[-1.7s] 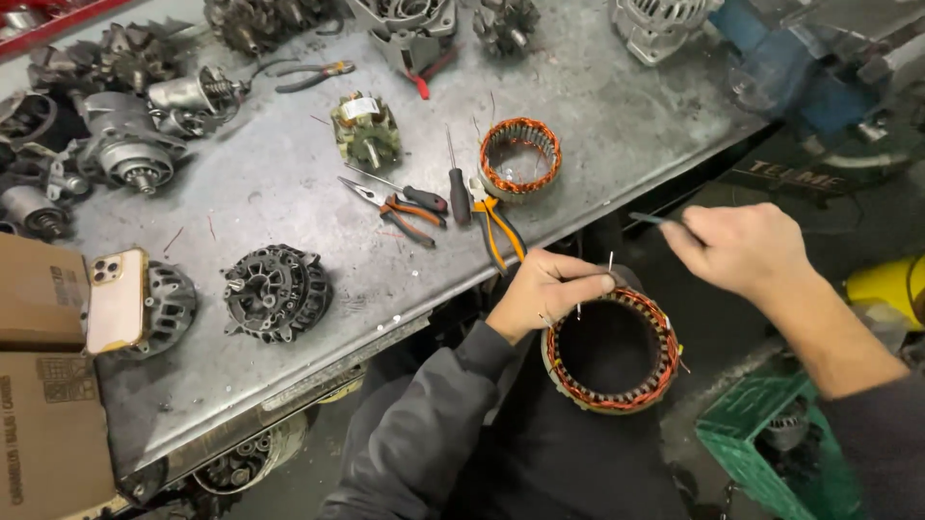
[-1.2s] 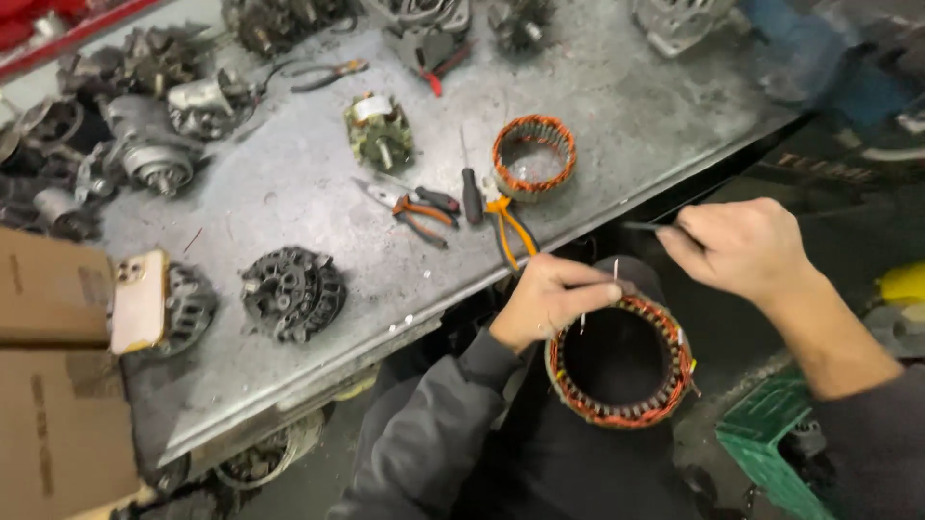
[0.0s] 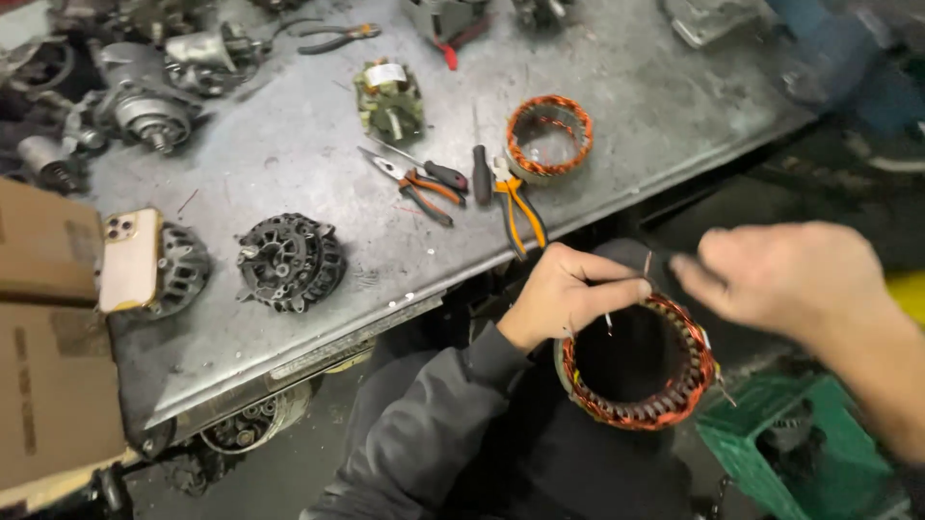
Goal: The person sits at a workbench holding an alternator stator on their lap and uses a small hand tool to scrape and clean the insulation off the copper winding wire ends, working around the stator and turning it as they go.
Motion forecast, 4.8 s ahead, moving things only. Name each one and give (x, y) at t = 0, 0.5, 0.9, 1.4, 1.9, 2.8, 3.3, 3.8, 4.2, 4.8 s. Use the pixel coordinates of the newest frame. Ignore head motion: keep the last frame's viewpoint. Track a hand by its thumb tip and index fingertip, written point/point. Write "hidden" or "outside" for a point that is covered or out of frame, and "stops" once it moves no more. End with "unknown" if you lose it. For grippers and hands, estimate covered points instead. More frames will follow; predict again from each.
large copper-wound stator with lead wires: (636, 358) (644, 372) (634, 371) (616, 371) (597, 399) (591, 399) (590, 400) (578, 395) (567, 382) (580, 386)
blue hacksaw blade scraper: (679, 257) (679, 278) (699, 250) (721, 330) (642, 329) hidden hidden hidden (641, 329) (664, 401)
left hand: (639, 296)/(643, 288) (643, 302)/(652, 294) (637, 302)/(647, 283) (622, 307)/(634, 287) (588, 347)/(591, 339) (593, 353)/(595, 347) (592, 353)/(598, 346) (576, 346)/(578, 341) (480, 297)/(525, 306) (508, 278)/(527, 256)
right hand: (682, 266)/(749, 277) (677, 282)/(732, 286) (708, 259)/(743, 270) (694, 341)/(698, 365) (651, 341)/(647, 318) (621, 300)/(657, 286) (622, 297)/(665, 288) (633, 275)/(674, 273) (621, 343)/(628, 338) (631, 432)/(628, 406)

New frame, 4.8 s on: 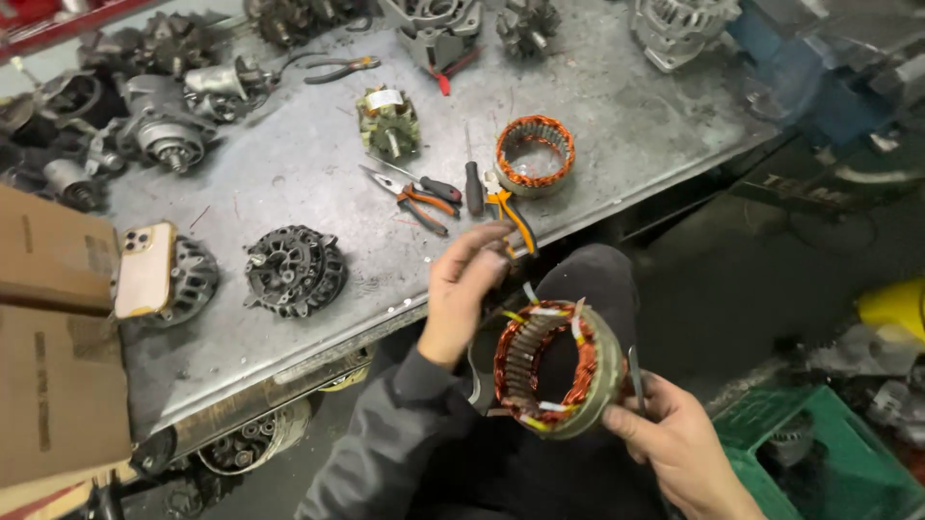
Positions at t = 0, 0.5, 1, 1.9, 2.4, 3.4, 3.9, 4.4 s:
large copper-wound stator with lead wires: (559, 368) (581, 379) (621, 371) (574, 329) (593, 314) (615, 319) (614, 333) (610, 329)
blue hacksaw blade scraper: (637, 378) (658, 402) (711, 408) (764, 351) (694, 284) (696, 282) (675, 277) (662, 274)
left hand: (484, 253)/(502, 235) (575, 310)/(593, 298) (647, 308)/(644, 293) (646, 275)/(635, 280) (679, 313)/(661, 324) (681, 295)/(648, 317) (669, 289)/(640, 308) (634, 279)/(619, 286)
right hand: (607, 408)/(604, 386) (625, 425)/(629, 385) (668, 417)/(671, 377) (719, 355)/(699, 362) (704, 310)/(720, 321) (698, 288)/(743, 324) (684, 285)/(728, 314) (670, 281)/(715, 305)

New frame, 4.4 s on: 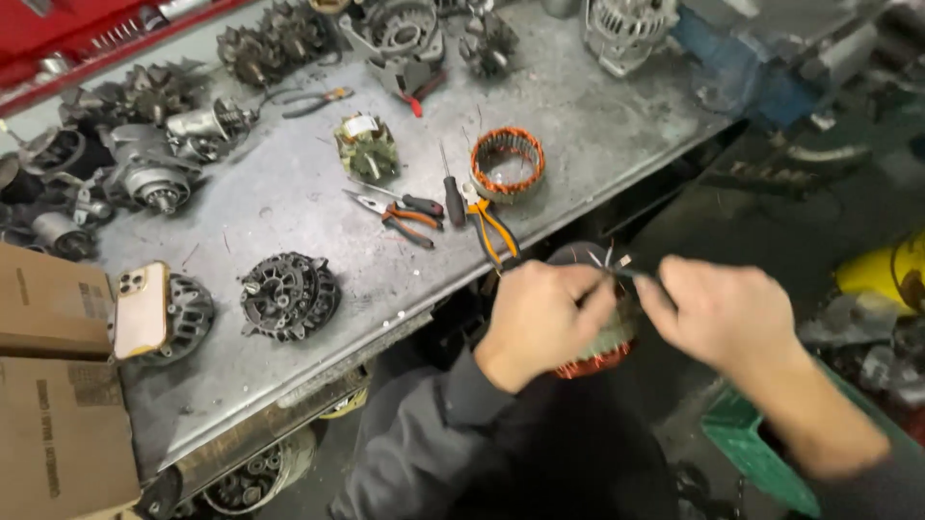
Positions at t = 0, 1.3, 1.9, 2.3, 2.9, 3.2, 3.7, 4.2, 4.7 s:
large copper-wound stator with lead wires: (590, 332) (541, 322) (521, 329) (578, 360) (531, 359) (522, 359) (525, 368) (515, 367) (514, 369)
blue hacksaw blade scraper: (633, 273) (568, 251) (617, 315) (634, 390) (533, 386) (579, 403) (546, 234) (530, 263) (528, 256)
left hand: (605, 281)/(593, 289) (534, 270)/(539, 269) (511, 288)/(522, 265) (569, 297)/(581, 281) (511, 292)/(517, 278) (488, 282)/(503, 278) (504, 293)/(516, 296) (508, 308)/(523, 306) (509, 316)/(524, 315)
right hand: (642, 279)/(686, 295) (567, 253)/(614, 252) (601, 336)/(632, 311) (576, 392)/(627, 340) (496, 385)/(538, 345) (567, 398)/(576, 360) (552, 247)/(588, 249) (542, 276)/(575, 261) (541, 283)/(571, 263)

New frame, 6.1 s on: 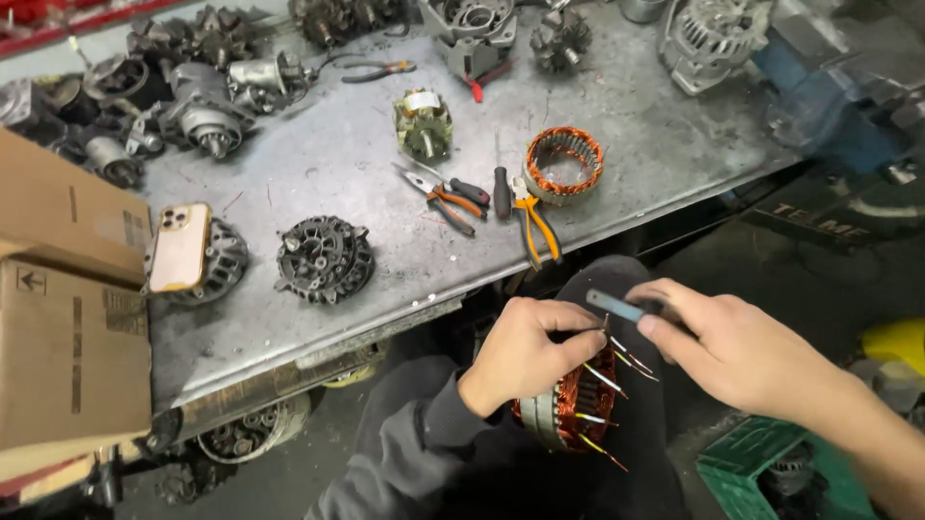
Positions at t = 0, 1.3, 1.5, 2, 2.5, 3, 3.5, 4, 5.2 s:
large copper-wound stator with lead wires: (565, 397) (554, 371) (555, 359) (603, 373) (640, 334) (668, 315) (665, 301) (669, 281) (660, 317)
blue hacksaw blade scraper: (622, 308) (689, 315) (619, 426) (655, 396) (690, 367) (724, 339) (715, 336) (745, 375) hidden
left hand: (599, 338)/(599, 325) (552, 293)/(555, 288) (523, 287)/(524, 278) (596, 330)/(598, 305) (648, 292)/(664, 243) (678, 254)/(663, 237) (667, 269)/(668, 244) (676, 249)/(672, 232) (663, 283)/(663, 261)
right hand: (646, 318)/(645, 306) (696, 319)/(713, 309) (570, 449)/(621, 374) (584, 391)/(620, 325) (627, 358)/(659, 307) (636, 317)/(693, 292) (632, 323)/(695, 307) (654, 352)/(720, 330) (641, 338)/(713, 294)

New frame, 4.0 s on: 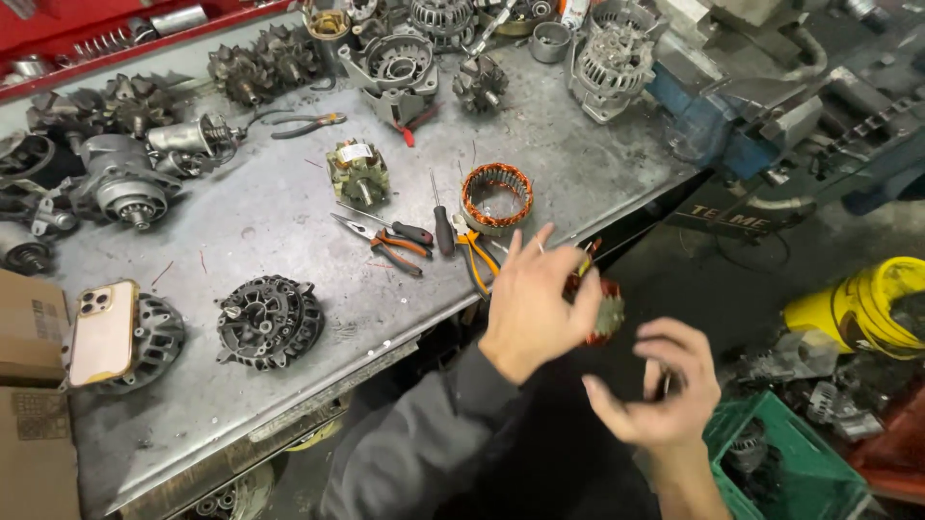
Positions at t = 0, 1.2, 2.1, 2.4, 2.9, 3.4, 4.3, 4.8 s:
large copper-wound stator with lead wires: (590, 306) (589, 339) (557, 344) (560, 344) (555, 339) (554, 338) (571, 318) (546, 313)
blue hacksaw blade scraper: (666, 381) hidden hidden hidden hidden hidden (630, 330) (757, 353)
left hand: (590, 277)/(585, 262) (586, 308)/(582, 287) (502, 270)/(519, 260) (490, 275)/(513, 264) (516, 259)/(511, 241) (521, 266)/(514, 247) (580, 286)/(578, 256) (598, 352)/(580, 328)
right hand: (589, 373)/(638, 344) (575, 362)/(627, 313) (562, 399)/(598, 339) (569, 399)/(608, 341) (565, 396)/(593, 324) (557, 394)/(586, 326) (565, 354)/(599, 298) (824, 324)/(767, 319)

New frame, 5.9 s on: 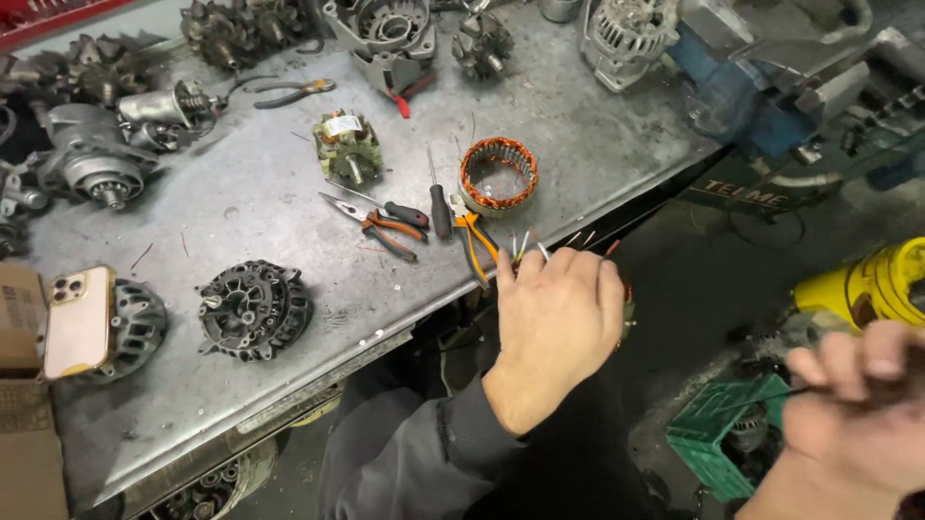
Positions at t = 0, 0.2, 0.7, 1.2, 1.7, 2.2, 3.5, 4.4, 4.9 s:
large copper-wound stator with lead wires: (585, 306) (591, 309) (593, 311) (593, 309) (589, 305) (593, 309) (597, 286) (579, 294) (574, 303)
blue hacksaw blade scraper: (802, 390) (739, 297) (691, 268) (658, 262) (642, 283) (642, 283) (673, 299) (668, 290) (648, 295)
left hand: (610, 273)/(593, 275) (605, 262)/(597, 260) (604, 288)/(598, 290) (609, 290)/(603, 289) (615, 294)/(611, 284) (616, 293)/(609, 295) (638, 308)/(626, 314) (612, 312)/(613, 309) (605, 316)/(603, 313)
right hand: outside/(906, 385) (729, 303)/(711, 294) (690, 284)/(683, 272) (660, 282)/(677, 262) (649, 291)/(685, 314) (645, 290)/(687, 315) (676, 307)/(705, 333) (667, 289)/(717, 319) (647, 298)/(692, 326)

